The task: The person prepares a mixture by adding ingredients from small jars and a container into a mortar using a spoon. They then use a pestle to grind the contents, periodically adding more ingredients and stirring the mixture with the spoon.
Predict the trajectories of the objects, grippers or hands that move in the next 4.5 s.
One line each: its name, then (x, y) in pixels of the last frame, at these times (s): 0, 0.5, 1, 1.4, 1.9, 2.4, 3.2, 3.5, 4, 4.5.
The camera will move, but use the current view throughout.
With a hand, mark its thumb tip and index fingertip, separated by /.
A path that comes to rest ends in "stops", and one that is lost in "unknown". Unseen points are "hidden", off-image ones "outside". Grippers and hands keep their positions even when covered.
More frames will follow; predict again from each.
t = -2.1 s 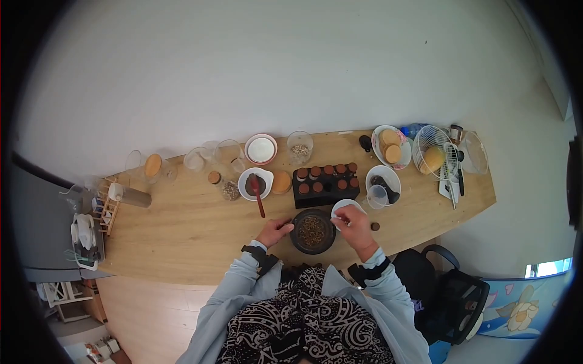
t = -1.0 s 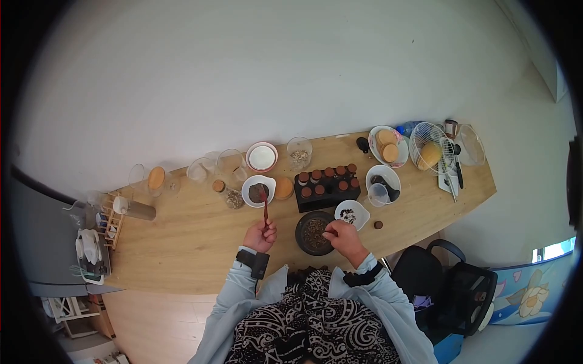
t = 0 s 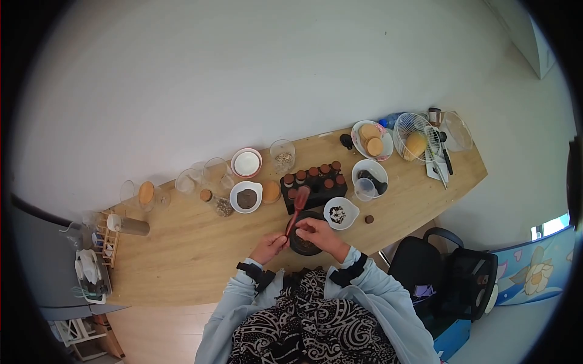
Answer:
red spoon: (297, 209) (313, 214) (316, 236) (320, 236) (321, 237) (321, 231) (326, 231) stops
clear plastic funnel: (364, 188) (364, 188) (364, 188) (364, 188) (364, 188) (364, 188) (365, 190) (369, 191) (349, 208) (348, 206)
left hand: (284, 236)/(287, 245) (280, 226)/(282, 226) (288, 230)/(288, 219) stops
right hand: (298, 231)/(297, 228) (324, 228)/(329, 232) (329, 243)/(324, 233) (329, 244)/(323, 233) (328, 241)/(323, 236) (331, 229)/(338, 226) (350, 199)/(361, 187) (355, 195)/(363, 186) (340, 213)/(344, 203) (336, 214)/(343, 203)

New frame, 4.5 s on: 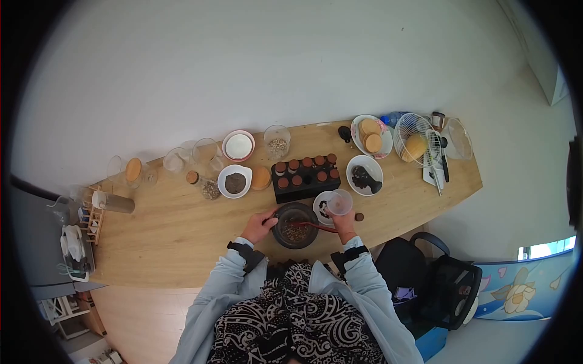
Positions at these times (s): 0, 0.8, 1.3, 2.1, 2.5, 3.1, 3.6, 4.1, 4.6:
red spoon: (313, 226) (313, 226) (309, 234) (306, 228) (313, 232) (357, 213) (357, 210) (317, 231) (304, 230)
right hand: (326, 209)/(334, 198) (323, 239)/(330, 219) (316, 237)/(316, 233) (317, 229)/(316, 227) (326, 232)/(324, 231) (376, 223)/(374, 221) (369, 224)/(369, 221) (323, 233)/(323, 231) (316, 231)/(316, 229)

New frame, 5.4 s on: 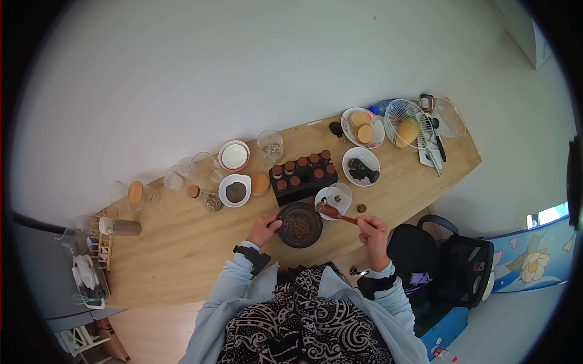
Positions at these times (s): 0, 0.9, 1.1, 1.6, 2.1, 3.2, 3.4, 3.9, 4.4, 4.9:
red spoon: (340, 217) (320, 226) (308, 231) stops
right hand: (360, 220)/(358, 220) (338, 228)/(339, 224) (324, 228)/(327, 228) (347, 194)/(350, 193) (350, 194)/(351, 192) (349, 194)/(350, 194) (348, 194)/(350, 193) (349, 195)/(350, 194) stops

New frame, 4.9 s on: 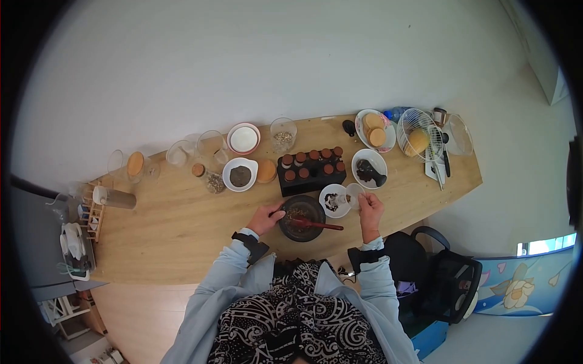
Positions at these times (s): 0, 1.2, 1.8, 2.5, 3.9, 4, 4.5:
clear plastic funnel: (353, 197) (320, 214) (304, 221) (303, 221) (317, 182) (314, 179) (305, 204)
left hand: (282, 213)/(286, 201) (284, 213)/(283, 205) (292, 222)/(298, 213) (298, 229)/(304, 218) (304, 185)/(310, 177) (302, 181)/(309, 175) (294, 197)/(300, 195)
right hand: (360, 195)/(358, 195) (330, 210)/(331, 206) (313, 216)/(313, 214) (310, 216)/(310, 214) (327, 186)/(317, 181) (325, 183)/(318, 177) (312, 204)/(304, 198)

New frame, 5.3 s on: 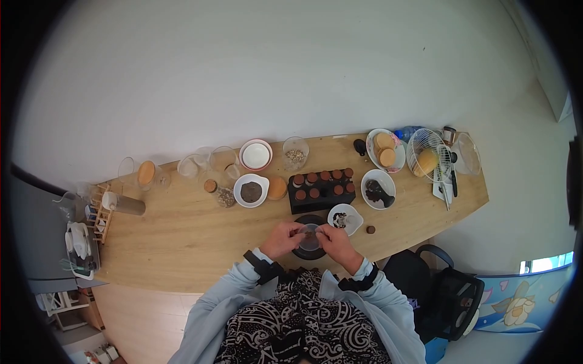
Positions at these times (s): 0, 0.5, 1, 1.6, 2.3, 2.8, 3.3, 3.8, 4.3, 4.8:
clear plastic funnel: (309, 238) (311, 240) (309, 238) (309, 239) (311, 238) (305, 235) (284, 220) (287, 225) stops
left hand: (303, 235)/(308, 231) (305, 235)/(308, 231) (309, 242)/(312, 224) (309, 235)/(312, 219) (305, 238)/(312, 232) (299, 233)/(305, 231) (280, 222)/(286, 219) (284, 225)/(289, 225) stops
right hand: (318, 235)/(318, 230) (318, 236)/(315, 228) (315, 241)/(312, 224) (310, 237)/(311, 235) (321, 235)/(323, 240) (322, 234)/(327, 235) (326, 242)/(336, 242) (327, 242)/(333, 244) (330, 241)/(336, 242) (332, 245)/(334, 245)

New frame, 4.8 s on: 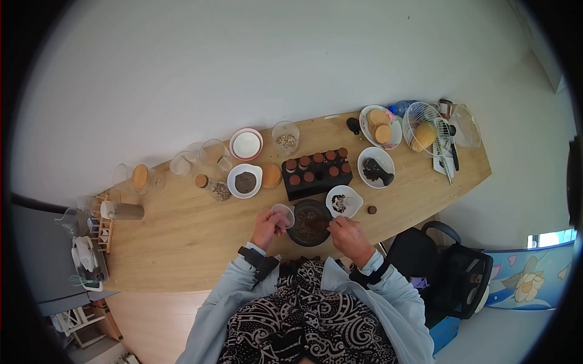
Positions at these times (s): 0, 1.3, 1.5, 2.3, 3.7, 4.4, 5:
red spoon: (324, 225) (319, 229) (322, 230) (336, 226) (374, 207) stops
clear plastic funnel: (281, 217) (285, 217) (287, 217) (295, 216) (347, 203) stops
left hand: (279, 214)/(286, 213) (282, 213)/(288, 214) (281, 214)/(288, 213) (285, 214)/(290, 216) (344, 201)/(343, 207) stops
right hand: (331, 230)/(333, 229) (328, 228)/(330, 229) (332, 229)/(335, 230) (352, 228)/(354, 229) (388, 213)/(389, 215) (386, 215)/(388, 215) (385, 219)/(389, 216)

